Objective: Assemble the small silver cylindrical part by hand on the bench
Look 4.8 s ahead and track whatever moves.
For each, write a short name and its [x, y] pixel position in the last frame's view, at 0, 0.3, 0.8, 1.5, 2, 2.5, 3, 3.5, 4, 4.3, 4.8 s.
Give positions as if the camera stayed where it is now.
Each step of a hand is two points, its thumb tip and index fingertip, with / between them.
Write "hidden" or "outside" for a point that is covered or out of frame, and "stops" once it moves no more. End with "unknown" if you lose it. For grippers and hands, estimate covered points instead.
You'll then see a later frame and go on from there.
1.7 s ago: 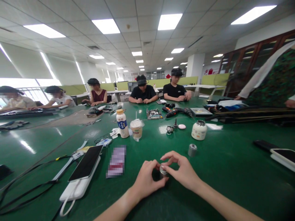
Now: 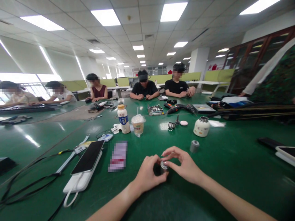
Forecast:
right hand: [166, 163]/[164, 155] [165, 164]/[163, 156] [168, 157]/[168, 151] [169, 154]/[170, 147] [166, 162]/[163, 156] [167, 159]/[165, 152] [173, 155]/[172, 149] [166, 161]/[163, 156] [167, 157]/[166, 149] [165, 163]/[162, 156] [172, 154]/[172, 151]

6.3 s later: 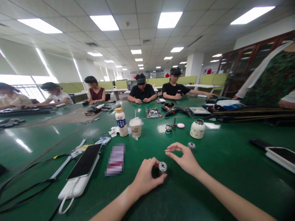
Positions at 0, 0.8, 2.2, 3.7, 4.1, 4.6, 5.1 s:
left hand: [164, 176]/[161, 170] [164, 176]/[161, 170] [147, 157]/[148, 155] [145, 152]/[141, 142] [148, 153]/[149, 145] [145, 156]/[146, 149] [148, 154]/[150, 150]
right hand: [167, 153]/[168, 150] [162, 166]/[161, 162] [162, 178]/[157, 167] stops

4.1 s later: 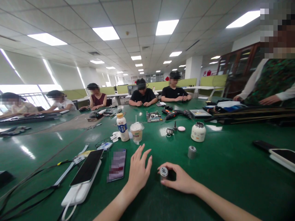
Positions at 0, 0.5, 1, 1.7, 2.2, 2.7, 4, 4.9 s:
left hand: [149, 158]/[150, 150] [146, 160]/[147, 153] [149, 158]/[151, 154] [153, 160]/[154, 159] [155, 162]/[156, 161] [163, 170]/[166, 168] [163, 170]/[161, 167] [160, 164]/[155, 160]
right hand: [163, 183]/[158, 171] [163, 183]/[159, 171] [163, 183]/[160, 170] [163, 182]/[162, 172] [163, 183]/[162, 172] [163, 181]/[164, 173] stops

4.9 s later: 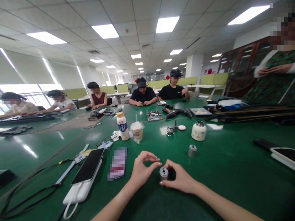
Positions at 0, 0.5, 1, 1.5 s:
left hand: [160, 163]/[156, 159] [165, 170]/[161, 164] [165, 170]/[162, 163] [164, 171]/[164, 162]

